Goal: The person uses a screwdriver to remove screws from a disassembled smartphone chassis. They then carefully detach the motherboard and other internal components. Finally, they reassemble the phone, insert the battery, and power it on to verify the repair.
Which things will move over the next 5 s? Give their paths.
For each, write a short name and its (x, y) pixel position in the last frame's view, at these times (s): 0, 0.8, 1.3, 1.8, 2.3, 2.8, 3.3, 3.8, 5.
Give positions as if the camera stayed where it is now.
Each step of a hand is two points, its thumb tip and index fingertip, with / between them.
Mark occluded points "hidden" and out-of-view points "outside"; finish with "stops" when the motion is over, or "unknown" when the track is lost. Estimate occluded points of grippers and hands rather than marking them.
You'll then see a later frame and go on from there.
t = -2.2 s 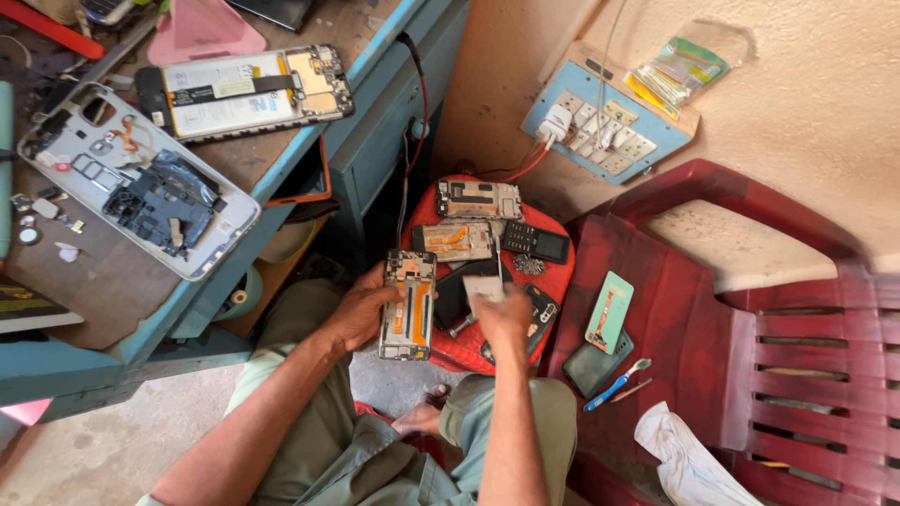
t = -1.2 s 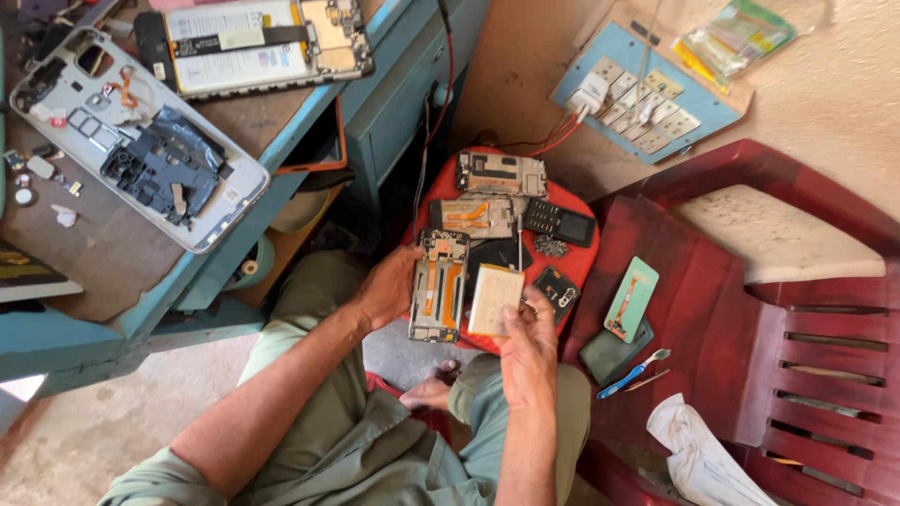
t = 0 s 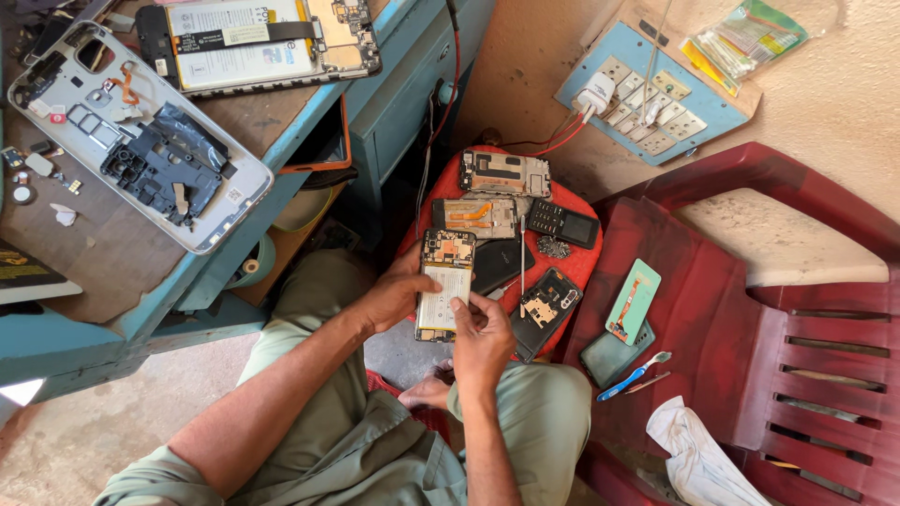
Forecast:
black Vivo smartphone with open back: (444, 287) (444, 284) (442, 286) (447, 288) (456, 310) (456, 311) (458, 312) (447, 291) (454, 302)
white phone battery with yellow edges: (444, 298) (443, 298) (441, 299) (444, 299) (451, 321) (450, 322) (451, 322) (443, 304) hidden
left hand: (438, 285)/(451, 245) (434, 295)/(448, 238) (438, 289)/(451, 241) (448, 291)/(455, 263) (460, 313)/(470, 285) (460, 314)/(468, 286) (460, 316)/(471, 286) (449, 295)/(454, 269) (469, 330)/(473, 258)
right hand: (455, 302)/(466, 296) (461, 298)/(466, 290) (456, 298)/(472, 293) (470, 302)/(467, 299) (478, 290)/(476, 284) (479, 293)/(475, 286) (478, 292)/(474, 283) (470, 301)/(466, 293) (471, 312)/(472, 287)

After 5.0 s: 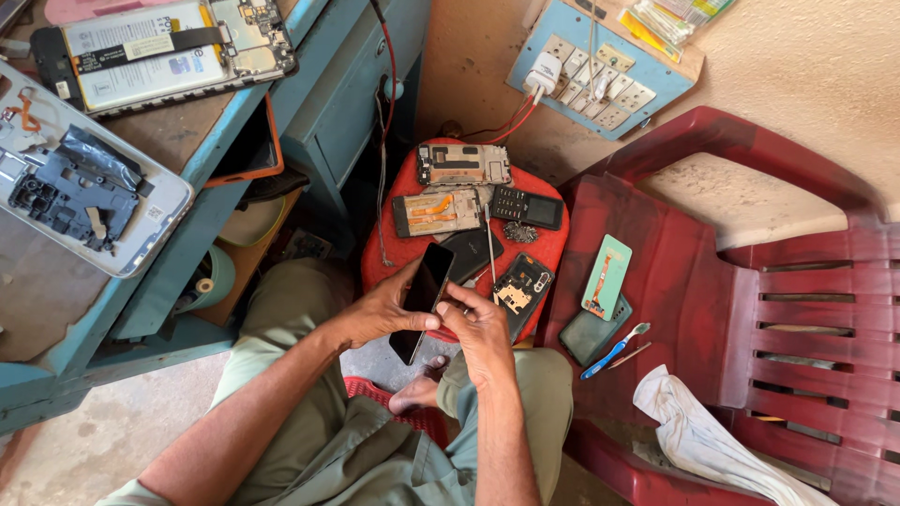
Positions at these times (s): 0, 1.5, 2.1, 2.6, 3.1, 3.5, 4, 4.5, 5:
black Vivo smartphone with open back: (422, 301) (425, 301) (425, 301) (426, 300) (436, 296) (435, 293) (435, 279) stops
left hand: (436, 327)/(438, 255) (442, 326)/(439, 256) (442, 326)/(443, 257) (442, 325)/(443, 257) (433, 289)/(441, 260) (426, 282)/(436, 262) (410, 257)/(426, 245) (420, 275)/(430, 246) (414, 277)/(426, 247)
right hand: (441, 308)/(441, 284) (446, 309)/(450, 287) (445, 310)/(447, 286) (445, 308)/(448, 285) (460, 301)/(459, 278) (465, 299)/(462, 278) (455, 309)/(454, 290) stops

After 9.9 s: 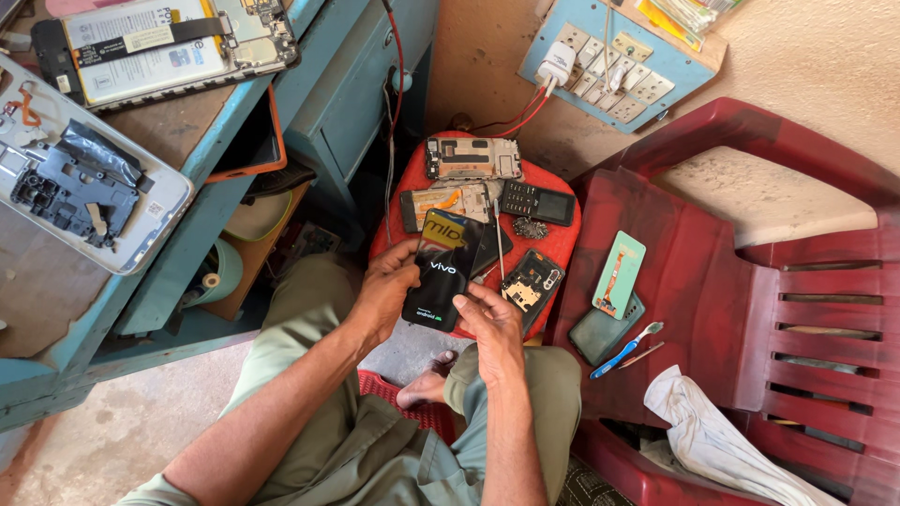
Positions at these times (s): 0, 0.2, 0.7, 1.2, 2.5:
right hand: (459, 301)/(462, 284) (459, 299)/(461, 283) (458, 301)/(459, 285) (463, 294)/(463, 276) (525, 302)/(541, 279)

